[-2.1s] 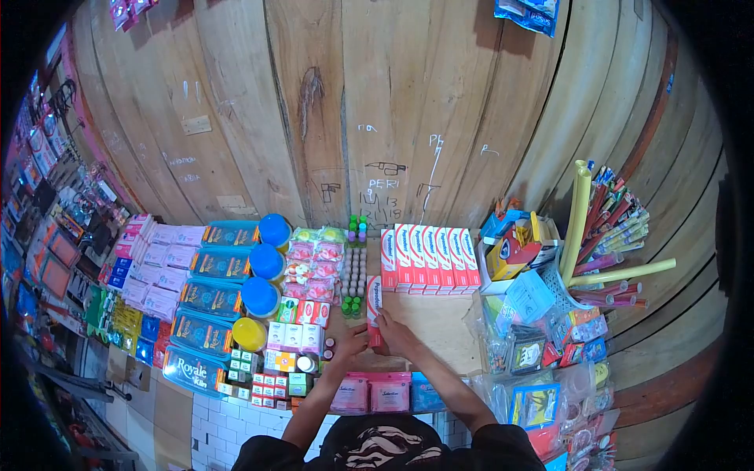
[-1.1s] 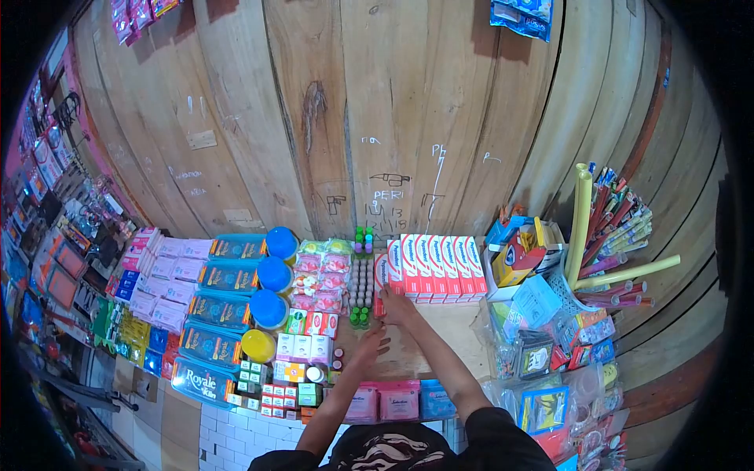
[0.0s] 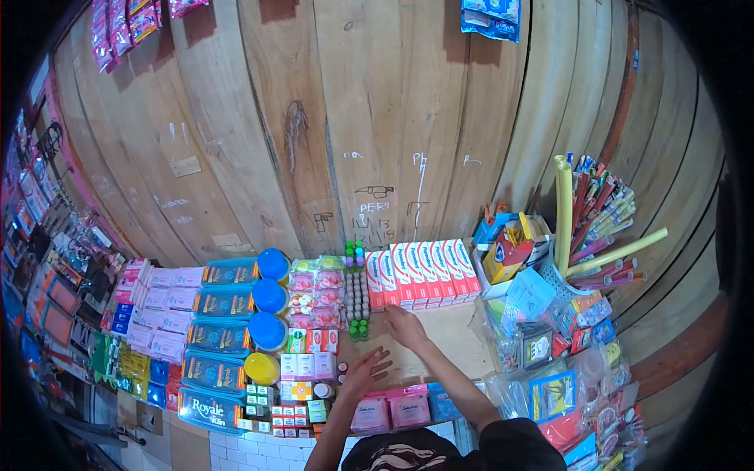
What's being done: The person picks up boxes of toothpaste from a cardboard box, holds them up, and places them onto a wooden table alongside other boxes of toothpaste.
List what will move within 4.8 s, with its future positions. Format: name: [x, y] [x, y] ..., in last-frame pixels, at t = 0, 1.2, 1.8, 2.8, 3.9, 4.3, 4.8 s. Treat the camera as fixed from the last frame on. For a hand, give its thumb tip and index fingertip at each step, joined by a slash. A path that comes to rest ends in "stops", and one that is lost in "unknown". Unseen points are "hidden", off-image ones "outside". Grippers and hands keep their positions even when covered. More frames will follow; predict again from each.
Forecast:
left hand: [378, 354]/[384, 349] outside [375, 458]/[367, 452] outside unknown
right hand: [389, 321]/[388, 309] outside outside outside unknown

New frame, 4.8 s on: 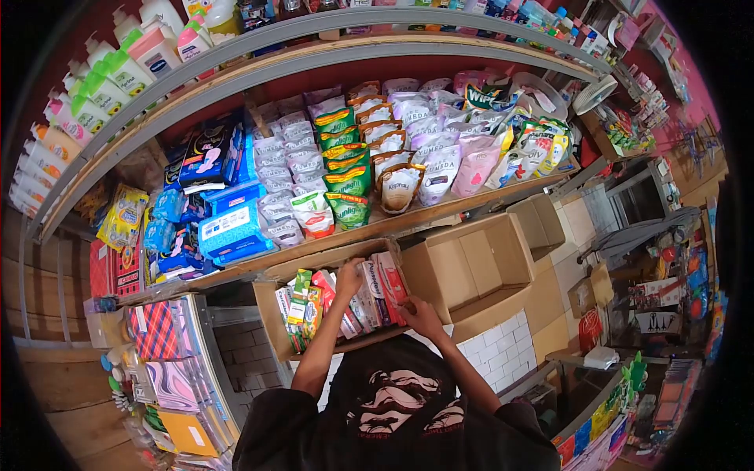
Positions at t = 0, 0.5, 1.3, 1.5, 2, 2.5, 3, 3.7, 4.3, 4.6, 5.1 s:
red and white Pepsodent toothpaste box: [388, 286] [391, 284] [387, 284] [380, 286] [361, 296] [356, 302] [354, 307] [353, 308] [355, 310] [365, 323] [379, 380]
red and white Pepsodent toothpaste box: [397, 283] [397, 283] [397, 283] [397, 283] [397, 283] [384, 275] [386, 281] [377, 297] [380, 303] [388, 312] [392, 358]
left hand: [365, 271]/[363, 259] [384, 260]/[376, 259] [378, 268]/[369, 264] [373, 277]/[362, 267] [366, 300]/[362, 288] [360, 307]/[358, 298] [357, 311]/[354, 302] [353, 312]/[351, 303] [355, 317]/[349, 306] [370, 332]/[362, 321] [386, 394]/[372, 386]
right hand: [401, 308]/[403, 305] [405, 314]/[406, 309] [394, 313]/[405, 293] [390, 310]/[399, 290] [376, 307]/[371, 302] [382, 293]/[387, 289] [382, 297]/[392, 292] [385, 302]/[386, 296] [391, 310]/[386, 303] [402, 318]/[394, 313] [406, 357]/[395, 354]

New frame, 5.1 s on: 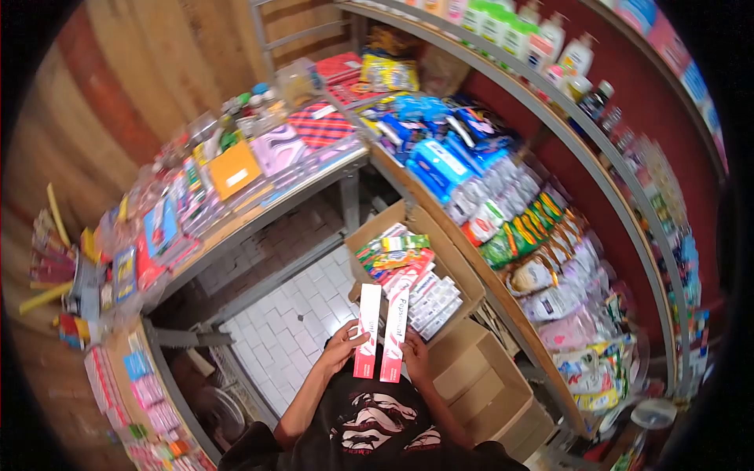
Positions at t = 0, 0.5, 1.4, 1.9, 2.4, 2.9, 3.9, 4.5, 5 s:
red and white Pepsodent toothpaste box: [368, 331] [278, 368] [189, 401] [154, 401] [129, 411] [123, 417] stops
red and white Pepsodent toothpaste box: [395, 334] [296, 363] [183, 385] [135, 383] [107, 400] [106, 411] [92, 411] [100, 413] [101, 414]
left hand: [369, 335]/[367, 323] [279, 373]/[277, 360] [188, 403]/[187, 396] [152, 402]/[154, 399] [128, 412]/[130, 410] [122, 419]/[123, 415] stops
right hand: [402, 344]/[401, 335] [315, 364]/[312, 356] [202, 379]/[198, 375] [152, 375]/[148, 374] [119, 393]/[117, 394] [113, 406]/[116, 409] [116, 407]/[105, 413] stops

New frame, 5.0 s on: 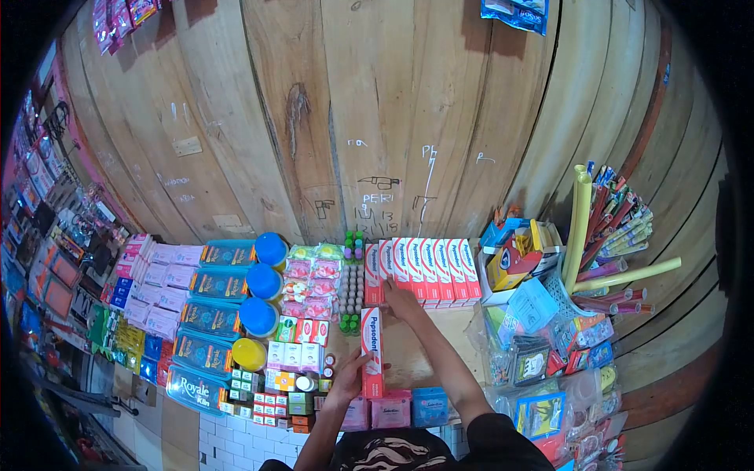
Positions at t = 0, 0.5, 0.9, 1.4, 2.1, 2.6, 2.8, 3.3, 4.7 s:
red and white Pepsodent toothpaste box: [372, 352] [373, 351] [376, 334] [376, 326] [373, 322] [371, 318] [372, 313] [371, 294] [371, 271]
left hand: [370, 353]/[375, 347] [374, 355]/[376, 345] [379, 339]/[377, 327] [380, 330]/[380, 319] [375, 329]/[377, 317] [363, 333]/[371, 334] [365, 337]/[372, 339] [369, 328]/[375, 328] [367, 326]/[376, 320]
right hand: [390, 307]/[389, 282] [391, 303]/[387, 280] [385, 340]/[383, 313] [382, 368]/[380, 322] [374, 358]/[376, 320] [375, 354]/[373, 321] [376, 348]/[374, 317] [379, 326]/[374, 298] [369, 304]/[373, 271]

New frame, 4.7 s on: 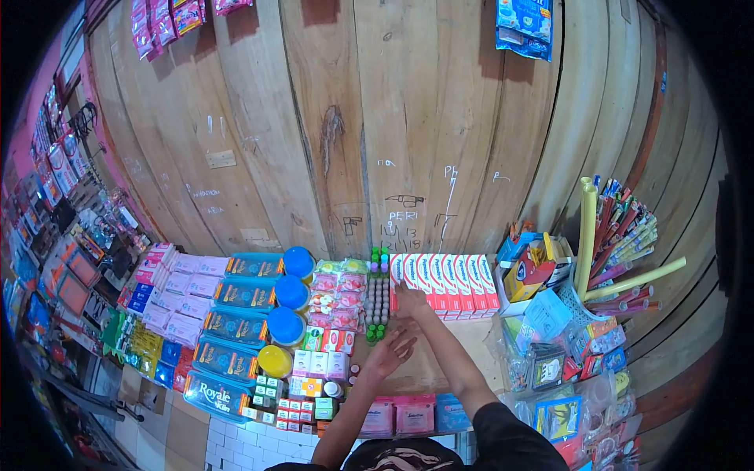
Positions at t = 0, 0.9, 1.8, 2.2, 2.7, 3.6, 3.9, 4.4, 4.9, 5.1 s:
left hand: [395, 332]/[403, 328] [439, 465]/outside outside/[397, 470] [371, 470]/[372, 465] outside outside outside outside outside outside
right hand: [394, 315]/[398, 284] [444, 443]/[444, 452] outside outside outside unknown

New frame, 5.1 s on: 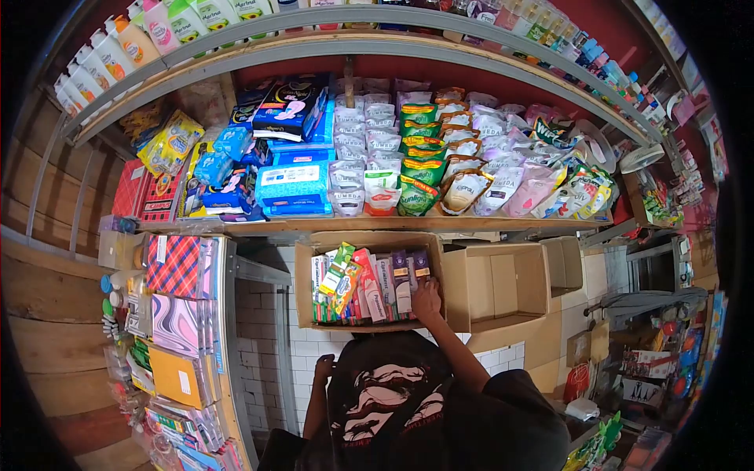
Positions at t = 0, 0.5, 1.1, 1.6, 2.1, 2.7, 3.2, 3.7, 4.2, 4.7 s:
red and white Pepsodent toothpaste box: [369, 284] [369, 284] [373, 284] [384, 286] [373, 282] [362, 287] [363, 286] [364, 293] [333, 307] [327, 317]
left hand: [337, 356]/[334, 353] [335, 346]/[334, 348] [339, 336]/[345, 345] [364, 315]/[367, 311] [367, 302]/[367, 289] [365, 300]/[367, 291] [355, 299]/[356, 286] [368, 307]/[363, 285] [344, 324]/[333, 303] [339, 330]/[327, 312]
right hand: [416, 293]/[425, 278] [379, 295]/[393, 282] [380, 304]/[385, 305] [397, 313]/[392, 306] [389, 317]/[380, 306] [373, 333]/[384, 308] [387, 319]/[373, 313] [383, 328]/[368, 329] [369, 302]/[377, 298] [355, 313]/[379, 294]

